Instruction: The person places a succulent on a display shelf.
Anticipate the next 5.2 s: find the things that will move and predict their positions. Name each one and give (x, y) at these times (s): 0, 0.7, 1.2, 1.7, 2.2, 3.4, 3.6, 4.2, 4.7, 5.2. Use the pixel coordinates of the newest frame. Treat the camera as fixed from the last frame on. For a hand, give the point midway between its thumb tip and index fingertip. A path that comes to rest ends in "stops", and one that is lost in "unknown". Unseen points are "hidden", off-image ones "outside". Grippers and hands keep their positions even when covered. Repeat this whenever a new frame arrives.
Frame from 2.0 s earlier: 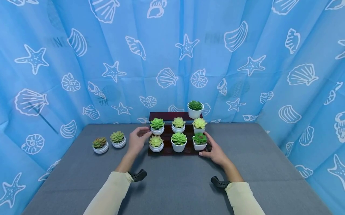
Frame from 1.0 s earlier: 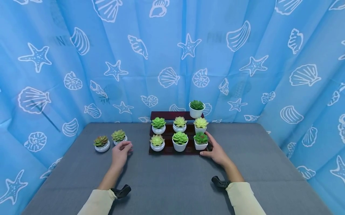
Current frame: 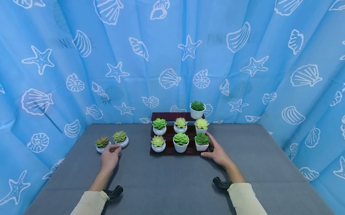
olive-green succulent in round white pot: (121, 139) (121, 139) (122, 138) (122, 137) (125, 137) (132, 118) (133, 116) (142, 111) (149, 112) (153, 111)
left hand: (122, 147) (122, 142) (123, 140) (125, 139) (127, 139) (136, 118) (136, 116) (145, 113) (151, 113) (154, 113)

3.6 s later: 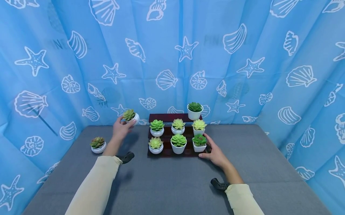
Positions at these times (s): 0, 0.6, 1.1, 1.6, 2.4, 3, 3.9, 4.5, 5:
olive-green succulent in round white pot: (130, 117) (139, 113) (146, 113) (150, 112) (159, 112) (166, 112) (170, 112) (172, 110) (175, 111)
left hand: (133, 117) (142, 115) (148, 114) (151, 114) (158, 114) (166, 115) (170, 116) (173, 115) (175, 116)

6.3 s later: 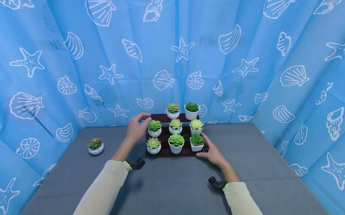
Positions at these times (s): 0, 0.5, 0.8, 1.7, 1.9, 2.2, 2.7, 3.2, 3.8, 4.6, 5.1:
red-tinged succulent in round white pot: (96, 146) (96, 146) (96, 146) (96, 146) (96, 146) (96, 146) (96, 146) (96, 146) (97, 145) (100, 143) (101, 140)
left hand: (154, 117) (142, 130) (133, 135) (112, 146) (109, 149) (103, 153) (97, 153) (94, 148) (97, 146) (103, 142) (102, 140)

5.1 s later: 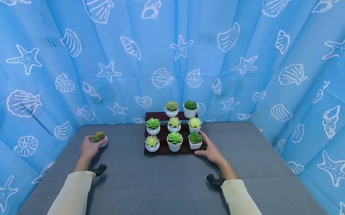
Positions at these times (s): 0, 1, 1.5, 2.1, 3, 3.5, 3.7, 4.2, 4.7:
red-tinged succulent in round white pot: (99, 139) (102, 131) (109, 128) (118, 121) (133, 118) (137, 115) (140, 114) (142, 113) (143, 112)
left hand: (101, 138) (105, 131) (111, 127) (122, 120) (136, 117) (140, 115) (142, 114) (144, 112) (144, 112)

